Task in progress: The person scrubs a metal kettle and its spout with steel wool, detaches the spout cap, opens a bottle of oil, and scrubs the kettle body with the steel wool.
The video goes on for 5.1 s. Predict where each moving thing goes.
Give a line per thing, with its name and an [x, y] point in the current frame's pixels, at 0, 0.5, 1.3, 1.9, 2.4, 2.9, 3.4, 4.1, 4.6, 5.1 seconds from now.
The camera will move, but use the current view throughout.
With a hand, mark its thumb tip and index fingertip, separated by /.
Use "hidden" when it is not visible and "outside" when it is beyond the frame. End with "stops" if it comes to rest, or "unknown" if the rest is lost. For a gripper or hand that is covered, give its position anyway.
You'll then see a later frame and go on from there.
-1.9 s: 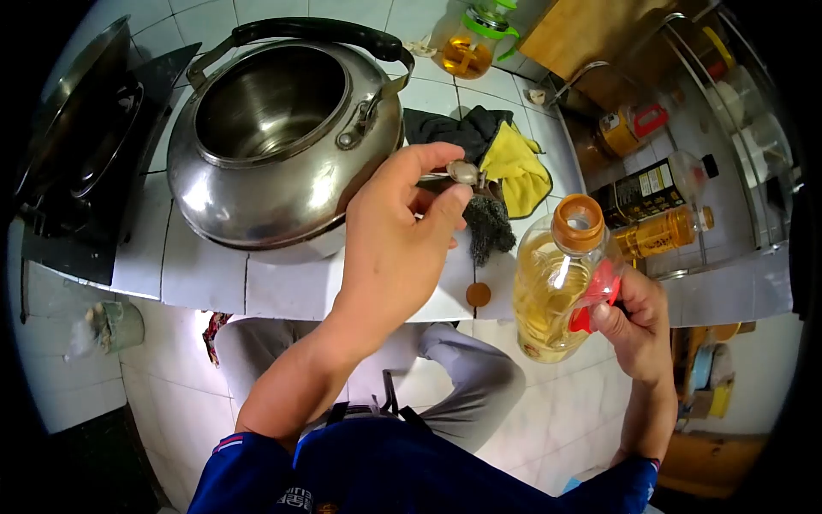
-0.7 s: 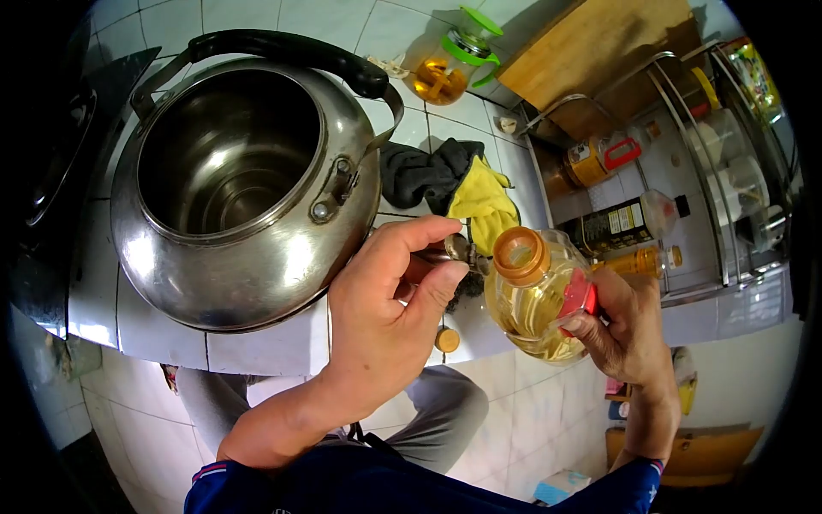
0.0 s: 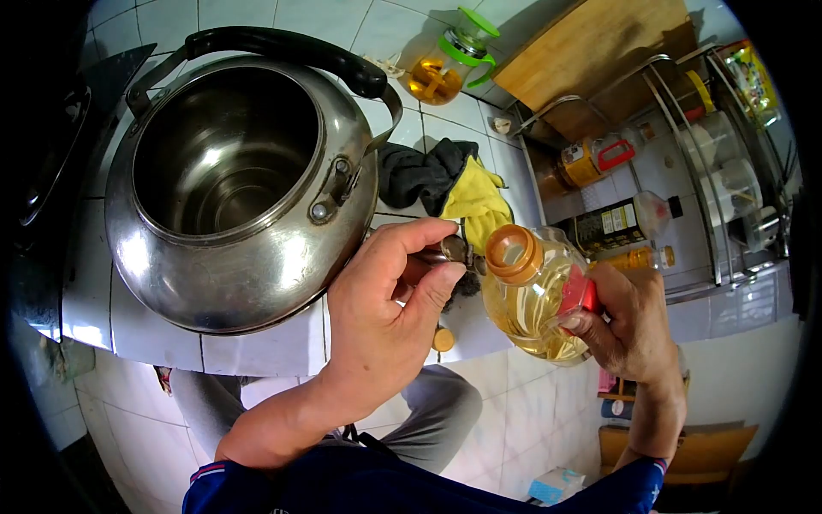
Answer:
clear oil bottle with red handle: [537, 294] [538, 294] [541, 294] [542, 295] [542, 294] [542, 294] [541, 293] [543, 312] [538, 313] [536, 307]
steel kettle with black handle: [243, 189] [241, 188] [234, 185] [233, 186] [231, 186] [231, 188] [230, 188] [245, 191] [259, 199] [256, 200]
right hand: [549, 324]/[591, 306] [551, 326]/[588, 302] [553, 325]/[590, 298] [554, 321]/[590, 300] [555, 319]/[596, 303] [554, 321]/[594, 304] [554, 321]/[591, 301] [558, 335]/[581, 314] [552, 334]/[582, 310] [551, 329]/[572, 301]

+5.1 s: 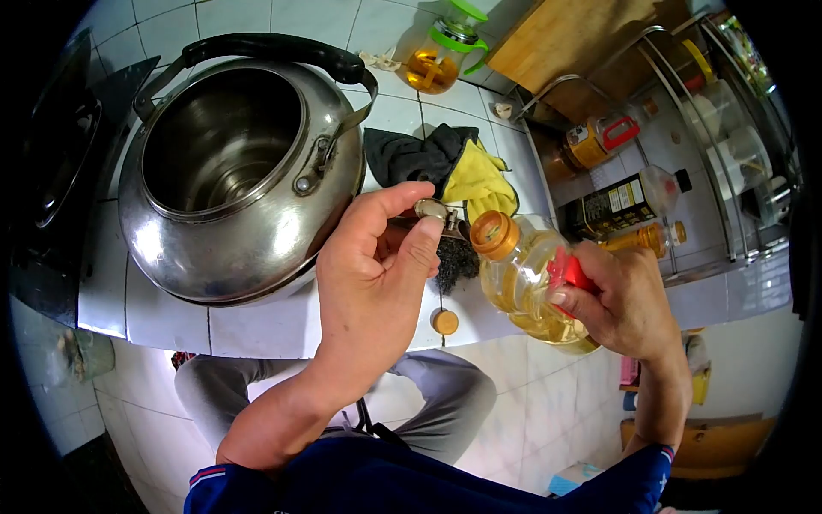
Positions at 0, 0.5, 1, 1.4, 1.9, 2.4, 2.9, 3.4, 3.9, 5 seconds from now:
clear oil bottle with red handle: [530, 280] [530, 274] [533, 274] [534, 274] [536, 282] [548, 286] [576, 276] [575, 289] [560, 308] [561, 300]
steel kettle with black handle: [242, 177] [240, 176] [239, 175] [238, 175] [241, 175] [258, 176] [271, 187] [264, 201] [271, 223] [277, 219]
left hand: [438, 228]/[427, 194] [438, 227]/[429, 195] [439, 227]/[429, 198] [439, 227]/[429, 198] [436, 229]/[426, 195] [450, 232]/[454, 198] [469, 225]/[440, 222] [467, 216]/[445, 212] [548, 3]/[552, 69] [478, 206]/[423, 202]
right hand: [546, 302]/[570, 274] [546, 297]/[574, 268] [551, 296]/[577, 269] [549, 295]/[576, 272] [549, 302]/[573, 279] [562, 306]/[581, 292] [597, 283]/[603, 283] [595, 301]/[607, 295] [582, 313]/[593, 306] [578, 304]/[585, 300]

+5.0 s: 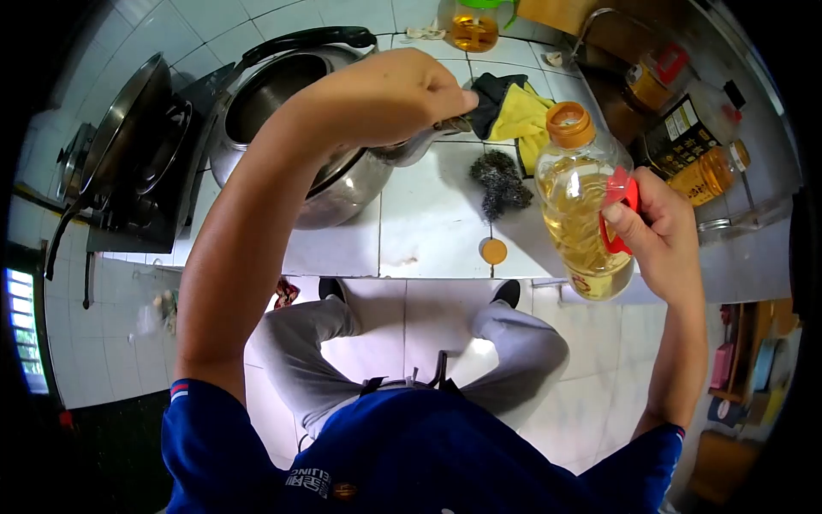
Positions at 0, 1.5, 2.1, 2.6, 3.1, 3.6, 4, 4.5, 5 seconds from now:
clear oil bottle with red handle: [584, 206] [580, 201] [582, 200] [575, 196] [573, 200] [561, 225] [534, 258] [557, 214] [575, 207]
steel kettle with black handle: [302, 132] [307, 149] [312, 146] [294, 135] [296, 127] [289, 133] [289, 133] [289, 133] [297, 130]
left hand: [467, 110]/[431, 120] [459, 126]/[457, 133] [454, 131]/[467, 139] [456, 127]/[461, 109] [447, 101]/[452, 84] [347, 122]/[448, 123] [383, 169]/[447, 181] [430, 130]/[429, 97] [460, 117]/[457, 109]
right hand: [601, 207]/[618, 211] [601, 200]/[611, 204] [601, 202]/[615, 206] [595, 202]/[610, 206] [591, 205]/[608, 206] [573, 237]/[610, 229] [538, 272]/[583, 247] [574, 219]/[599, 219] [592, 213]/[616, 213]

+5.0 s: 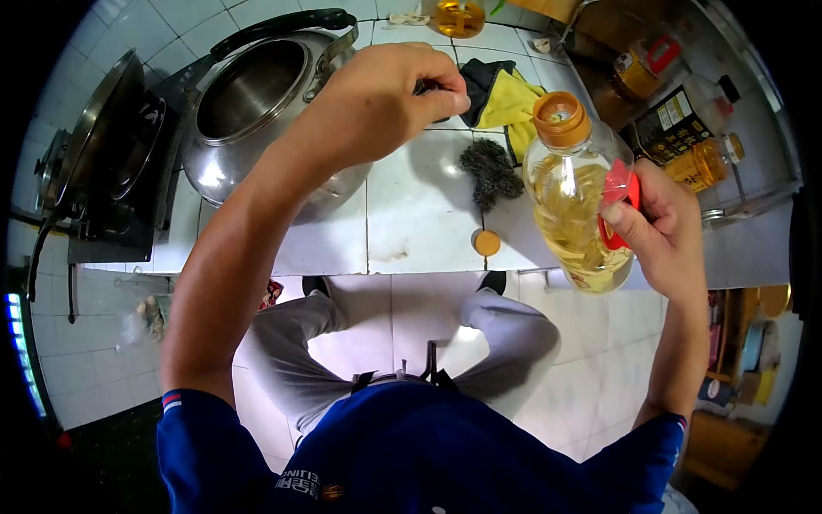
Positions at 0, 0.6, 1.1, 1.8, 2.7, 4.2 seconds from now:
clear oil bottle with red handle: [578, 199] [574, 193] [577, 178] [565, 185] [562, 206] [500, 180]
steel kettle with black handle: [276, 122] [263, 128] [252, 124] stops
left hand: [455, 104]/[451, 95] [424, 131]/[422, 107] [385, 165]/[387, 130] [368, 159]/[382, 148] [373, 202]/[381, 180] [384, 160]/[408, 159]
right hand: [597, 207]/[619, 206] [595, 200]/[616, 200] [597, 194]/[618, 196] [583, 203]/[609, 200] [579, 226]/[614, 221] [498, 212]/[556, 175]

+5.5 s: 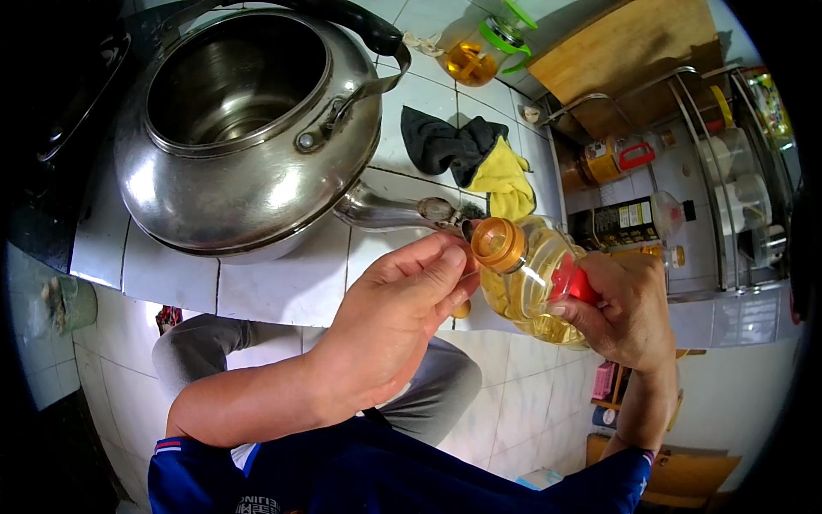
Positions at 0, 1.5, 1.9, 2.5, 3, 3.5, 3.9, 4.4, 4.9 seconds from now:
clear oil bottle with red handle: [533, 280] [547, 294] [610, 301] [593, 276] [592, 283] [606, 304] stops
steel kettle with black handle: [248, 131] [248, 131] [250, 119] [266, 153] [265, 164] [261, 151] [240, 134] stops
left hand: [458, 244]/[482, 253] [476, 267]/[485, 279] [473, 227]/[455, 215] [463, 223]/[464, 223] [467, 212]/[472, 218] [461, 237]/[467, 211] [471, 215]/[471, 186] [468, 212]/[477, 186] [468, 212]/[479, 190]
right hand: [537, 321]/[578, 286] [550, 322]/[575, 297] [612, 297]/[614, 299] [616, 273]/[606, 272] [614, 281]/[608, 277] [482, 276]/[506, 254] [455, 319]/[464, 310] [676, 265]/[688, 242] [672, 260]/[673, 237]

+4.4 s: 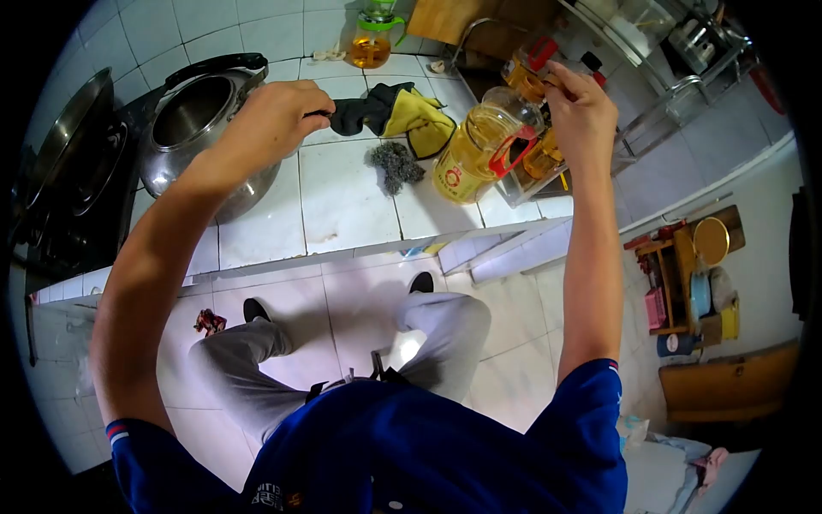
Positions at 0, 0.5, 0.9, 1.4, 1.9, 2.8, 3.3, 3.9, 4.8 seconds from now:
clear oil bottle with red handle: [488, 145] [488, 145] [488, 145] [488, 145] [488, 145] [482, 81] [497, 47] [488, 52] [479, 52]
orange bottle cap: hidden hidden hidden hidden hidden [539, 33] [527, 7] hidden hidden
steel wool scrubber: [394, 166] [394, 166] [394, 166] [394, 166] [394, 166] [394, 166] [394, 166] [394, 166] [401, 134]
steel kettle with black handle: [209, 141] [207, 141] [205, 141] [205, 142] [203, 135] [200, 122] [204, 116] [200, 120] [196, 141]
right hand: [553, 87]/[552, 64] [533, 80]/[533, 68] [524, 76]/[535, 79] [521, 82]/[538, 87] [519, 78]/[535, 80] [507, 77]/[502, 83] [500, 31]/[502, 38] [486, 39]/[497, 43] [384, 143]/[393, 118]

